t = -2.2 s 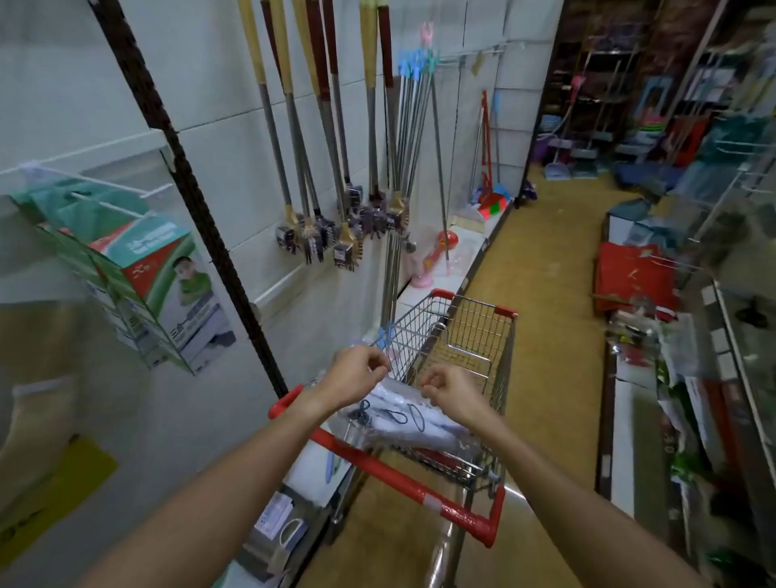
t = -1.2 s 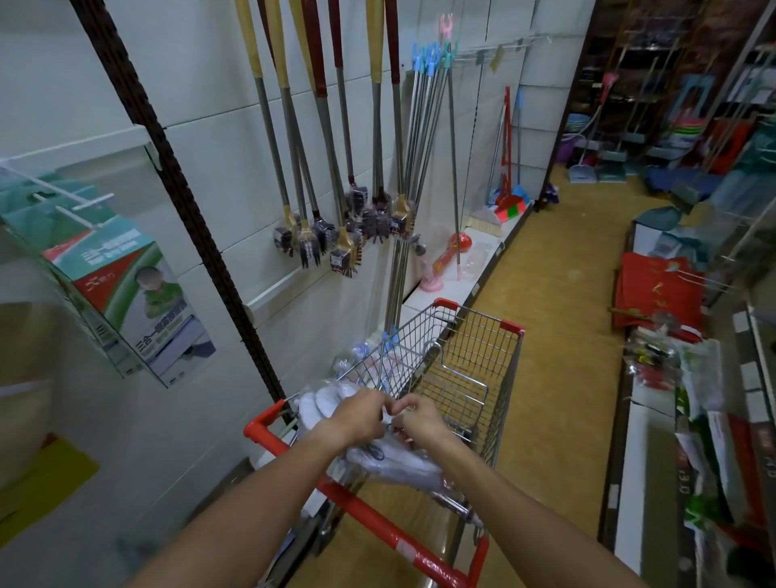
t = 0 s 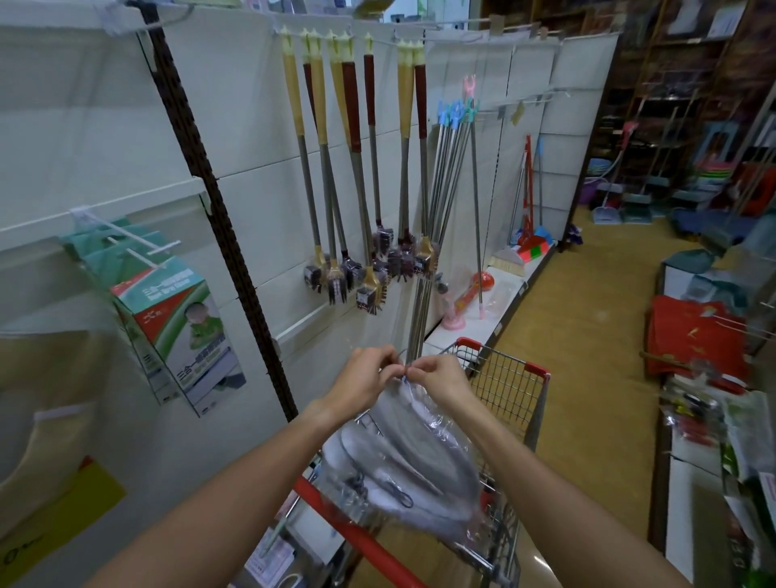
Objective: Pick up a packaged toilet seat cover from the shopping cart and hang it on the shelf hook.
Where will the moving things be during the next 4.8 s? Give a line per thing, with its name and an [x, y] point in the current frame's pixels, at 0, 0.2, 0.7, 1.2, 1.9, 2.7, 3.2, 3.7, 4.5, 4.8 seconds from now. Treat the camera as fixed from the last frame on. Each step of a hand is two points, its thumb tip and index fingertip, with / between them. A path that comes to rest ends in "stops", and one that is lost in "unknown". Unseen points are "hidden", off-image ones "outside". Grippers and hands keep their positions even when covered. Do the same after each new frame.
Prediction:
packaged gray and white toilet seat cover: [421, 441] [412, 427] [356, 377] [255, 404] [72, 512] outside outside outside outside [18, 474]
left hand: [402, 366]/[398, 373] [386, 345]/[381, 354] [302, 283]/[304, 295] [149, 297]/[140, 306] outside outside outside outside outside outside
right hand: [405, 370]/[402, 376] [394, 347]/[393, 352] [332, 283]/[327, 283] [192, 279]/[178, 285] outside outside outside outside outside outside

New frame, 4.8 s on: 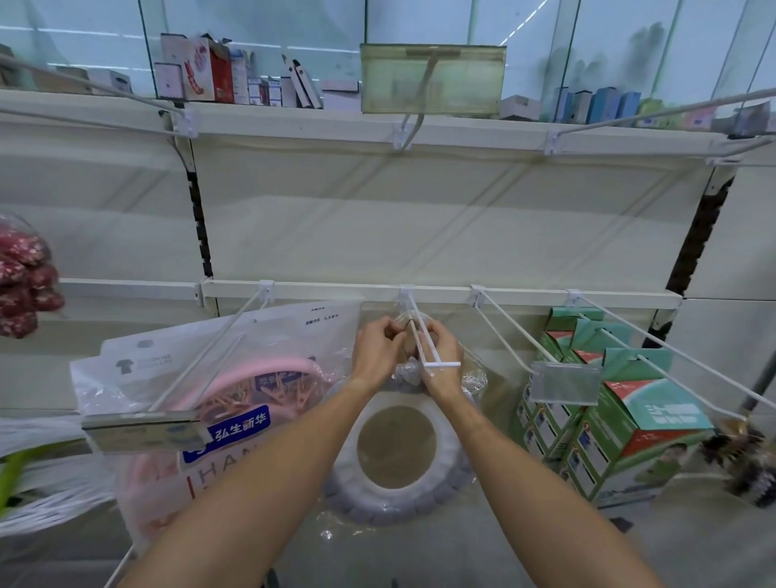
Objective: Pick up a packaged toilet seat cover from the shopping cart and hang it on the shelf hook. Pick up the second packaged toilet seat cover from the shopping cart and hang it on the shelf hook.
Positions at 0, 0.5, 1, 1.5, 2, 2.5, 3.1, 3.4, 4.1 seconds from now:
packaged gray and white toilet seat cover: [396, 445] [395, 445] [404, 429] [387, 419] stops
left hand: [405, 335]/[407, 338] [410, 354]/[405, 358] [396, 396]/[404, 381] [475, 514]/[487, 510] outside outside outside outside outside
right hand: [414, 335]/[411, 336] [415, 355]/[413, 357] [435, 390]/[429, 376] [526, 513]/[518, 504] outside outside outside outside outside

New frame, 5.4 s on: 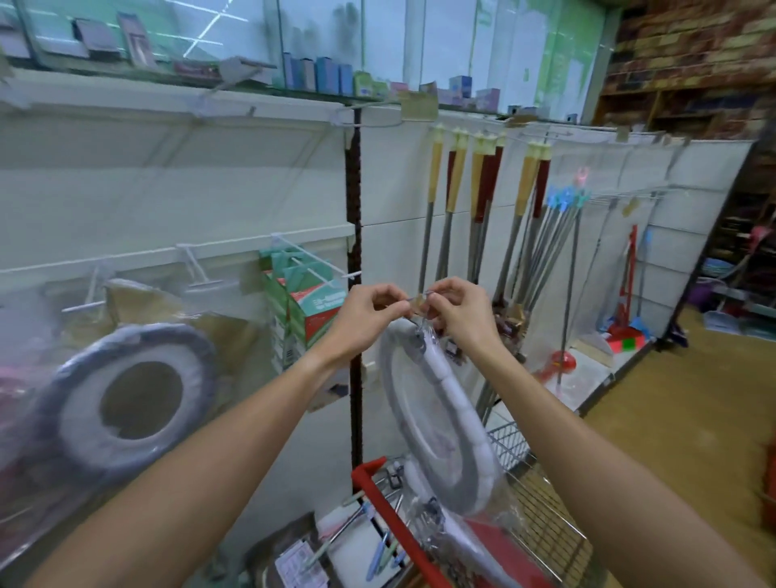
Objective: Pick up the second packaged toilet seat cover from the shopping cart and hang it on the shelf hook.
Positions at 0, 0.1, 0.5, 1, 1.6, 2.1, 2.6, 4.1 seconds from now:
packaged gray and white toilet seat cover: [434, 418] [419, 413] [361, 438] [268, 464] [185, 495] [173, 454] [161, 443] [154, 416]
left hand: [407, 307]/[409, 309] [389, 303]/[391, 305] [316, 313]/[315, 309] [215, 354]/[213, 348] [107, 379]/[103, 374] [85, 337]/[92, 335] [94, 312]/[100, 313] [114, 326]/[119, 324]
right hand: [433, 298]/[429, 299] [415, 290]/[410, 292] [341, 295]/[333, 295] [236, 334]/[226, 339] [137, 353]/[128, 361] [121, 317]/[109, 326] [135, 307]/[124, 313] [127, 321]/[116, 321]

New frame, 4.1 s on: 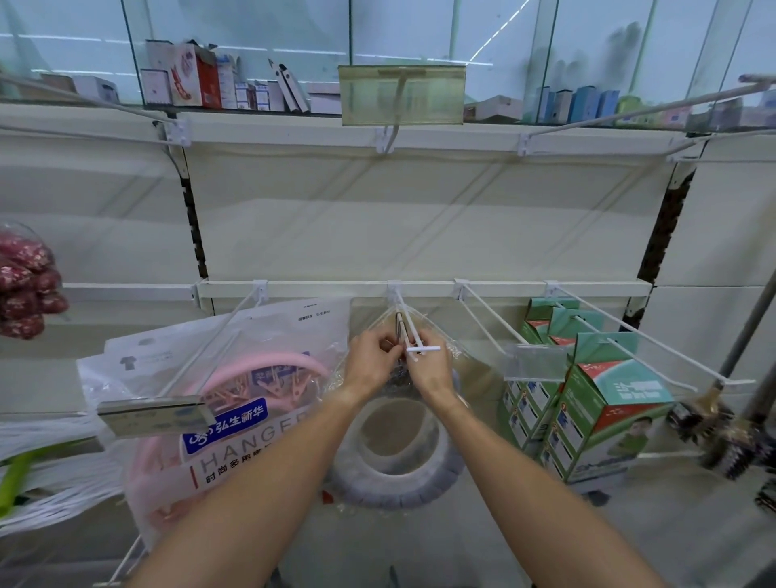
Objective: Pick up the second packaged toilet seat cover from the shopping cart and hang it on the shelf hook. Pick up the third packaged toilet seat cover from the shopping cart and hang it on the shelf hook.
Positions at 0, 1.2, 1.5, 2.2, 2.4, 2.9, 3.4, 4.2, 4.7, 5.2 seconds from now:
left hand: [399, 352]/[404, 352] [506, 507]/[513, 512] outside outside outside outside outside outside outside outside
right hand: [410, 350]/[402, 349] [535, 513]/[523, 501] outside outside outside outside outside outside outside outside

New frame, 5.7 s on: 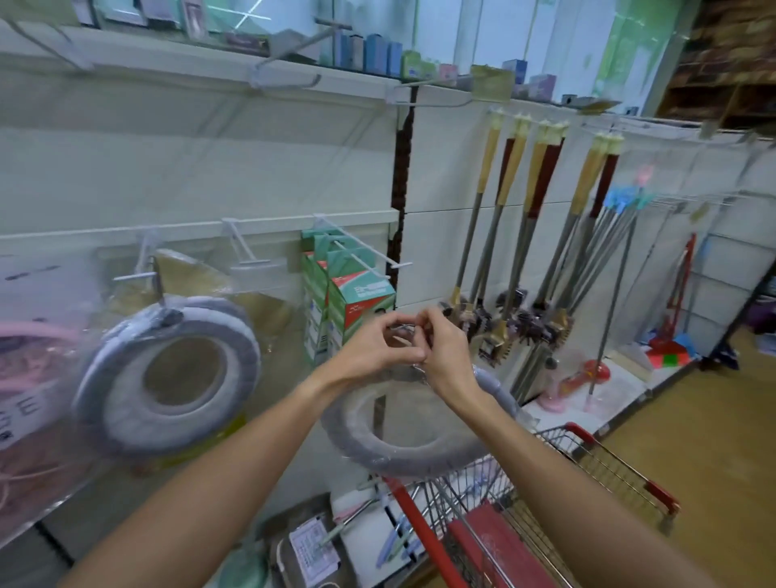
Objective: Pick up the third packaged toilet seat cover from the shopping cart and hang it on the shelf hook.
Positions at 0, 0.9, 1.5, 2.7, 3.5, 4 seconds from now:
packaged gray and white toilet seat cover: [415, 418] [208, 439] [154, 437] [160, 391] [155, 397] [147, 402]
left hand: [421, 359]/[421, 325] [187, 344]/[187, 342] [135, 311]/[134, 312] [149, 294]/[156, 290] [138, 309]/[153, 309] [135, 310]/[147, 307]
right hand: [421, 333]/[418, 334] [215, 333]/[206, 334] [173, 293]/[165, 301] [177, 286]/[169, 290] [182, 297]/[170, 304] [176, 297]/[173, 287]

